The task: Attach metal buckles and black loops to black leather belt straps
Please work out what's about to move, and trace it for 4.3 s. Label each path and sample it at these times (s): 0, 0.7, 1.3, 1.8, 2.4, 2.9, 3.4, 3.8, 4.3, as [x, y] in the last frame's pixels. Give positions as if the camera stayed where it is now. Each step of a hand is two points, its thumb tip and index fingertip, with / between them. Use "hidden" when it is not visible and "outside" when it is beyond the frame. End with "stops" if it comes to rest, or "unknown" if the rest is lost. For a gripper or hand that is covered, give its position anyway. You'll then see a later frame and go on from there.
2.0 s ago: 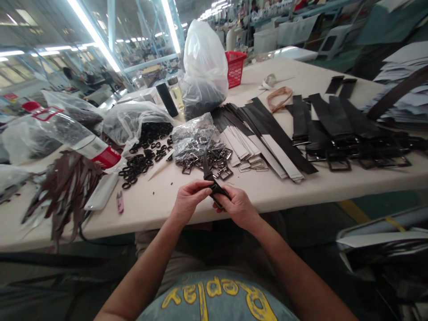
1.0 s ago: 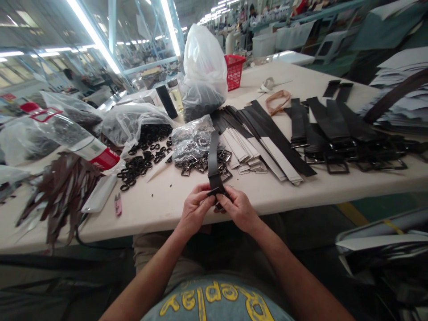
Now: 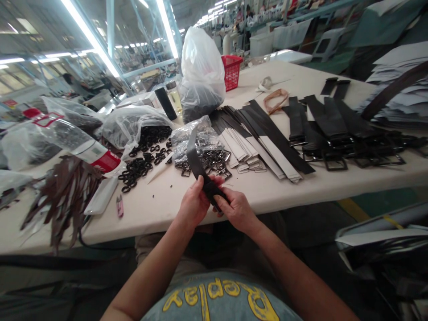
black leather strap with buckle: [199, 169] [196, 176] [199, 173] [197, 175] [199, 173] [278, 100] [300, 120] stops
black leather strap: hidden hidden hidden hidden hidden hidden hidden [265, 126] [257, 120]
left hand: [204, 175]/[213, 177] [213, 191]/[219, 186] [212, 191]/[222, 185] [213, 193]/[221, 185] [212, 191]/[217, 181] [217, 197]/[224, 190] stops
right hand: [215, 196]/[215, 201] [214, 198]/[211, 196] [215, 198]/[213, 197] [213, 198]/[214, 198] [214, 194]/[213, 194] [289, 119]/[290, 128] [261, 142]/[266, 141] [264, 138]/[269, 140] [265, 133]/[259, 130]

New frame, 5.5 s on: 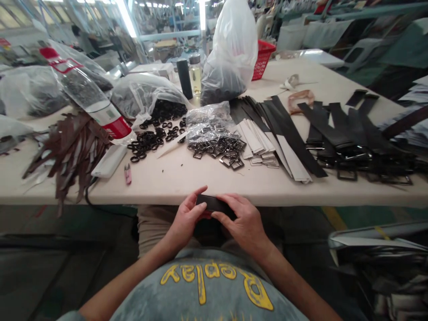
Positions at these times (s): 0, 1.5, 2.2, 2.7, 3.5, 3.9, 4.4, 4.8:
black leather strap: [215, 205] [256, 183] [255, 182] [246, 199] [241, 220] [240, 206] [235, 200] [227, 198]
small black loop: hidden hidden hidden [202, 174] [223, 193] [224, 194] [229, 196] [230, 198]
left hand: [206, 203]/[205, 186] [174, 158]/[176, 162] [157, 148]/[155, 151] [199, 176]/[196, 181] [221, 197]/[223, 189] [218, 190]/[216, 171] [224, 192]/[232, 187] [228, 195]/[232, 190]
right hand: [215, 210]/[215, 198] [254, 182]/[255, 184] [253, 182]/[253, 182] [238, 195]/[239, 202] [229, 202]/[229, 211] [233, 204]/[232, 207] [233, 203]/[232, 199] [233, 205]/[228, 201]

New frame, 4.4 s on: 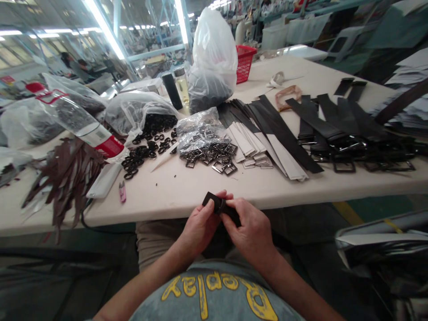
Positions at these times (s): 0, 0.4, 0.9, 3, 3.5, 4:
black leather strap: [227, 209] [219, 206] [232, 208] [246, 188] hidden hidden
small black loop: [221, 205] [223, 206] [230, 206] hidden hidden hidden
left hand: [214, 201]/[224, 194] [219, 204]/[224, 197] [221, 204]/[219, 200] [175, 179]/[178, 173] [174, 172]/[178, 168] [159, 152]/[162, 152]
right hand: [226, 212]/[225, 208] [227, 213]/[222, 210] [229, 214]/[230, 197] [238, 190]/[243, 186] unknown

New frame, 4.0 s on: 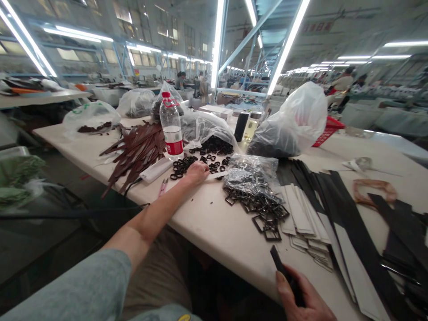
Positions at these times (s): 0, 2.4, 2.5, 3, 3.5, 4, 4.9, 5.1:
left hand: [208, 172]/[210, 173] [185, 180]/[190, 175] [185, 180]/[189, 175] [210, 180]/[209, 175] [262, 220]/[268, 216] [261, 208]/[262, 195] [261, 209]/[258, 210] [260, 210]/[259, 211]

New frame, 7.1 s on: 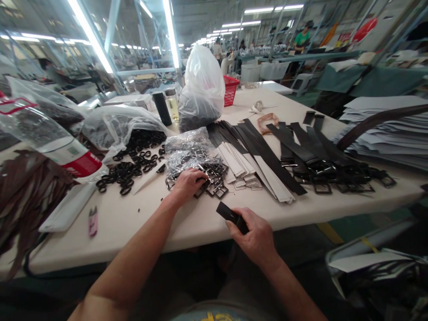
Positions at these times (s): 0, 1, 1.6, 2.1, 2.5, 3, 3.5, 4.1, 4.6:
black leather strap: [233, 217] [234, 218] [226, 239] [230, 247] [233, 229] [225, 234] [222, 239] [223, 245] [219, 235]
square metal buckle: [201, 183] [185, 192] [206, 211] [217, 225] [226, 222] [220, 228] [215, 227] [218, 241] [217, 232]
left hand: [204, 180]/[208, 180] [186, 193]/[186, 186] [199, 216]/[204, 210] [206, 229]/[216, 230] [209, 224]/[211, 214] [219, 230]/[214, 217] [213, 227]/[212, 216] [218, 240]/[218, 231] [219, 240]/[221, 229]
right hand: [230, 220]/[232, 213] [230, 222]/[231, 214] [217, 229]/[212, 233] [219, 228]/[214, 237] [224, 233]/[225, 223] [222, 235]/[222, 223] [229, 248]/[222, 254] [219, 253]/[215, 262] [216, 238]/[219, 256]

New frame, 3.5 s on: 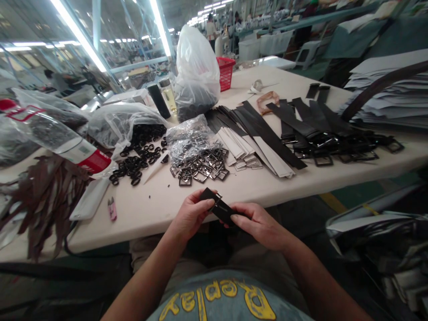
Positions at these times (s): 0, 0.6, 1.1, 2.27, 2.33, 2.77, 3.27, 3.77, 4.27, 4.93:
black leather strap: [224, 211] [225, 217] [221, 209] [219, 205] [219, 205] [220, 205] [232, 212] [224, 211] [224, 219] [217, 170]
square metal buckle: [217, 202] [221, 214] [219, 206] [218, 204] [219, 204] [222, 206] [225, 210] [219, 207] [214, 218] [213, 192]
left hand: [215, 201]/[213, 193] [219, 212]/[221, 206] [220, 212]/[223, 204] [216, 199]/[218, 192] [217, 200]/[217, 192] [217, 201]/[218, 195] [202, 218]/[231, 206] [211, 203]/[207, 182] [212, 219]/[218, 216] [211, 196]/[208, 195]
right hand: [230, 218]/[225, 224] [222, 223]/[219, 231] [218, 211]/[222, 226] [222, 215]/[221, 223] [222, 214]/[221, 224] [221, 215]/[224, 226] [225, 212]/[224, 221] [221, 215]/[221, 223] [233, 222]/[241, 228] [216, 203]/[211, 198]

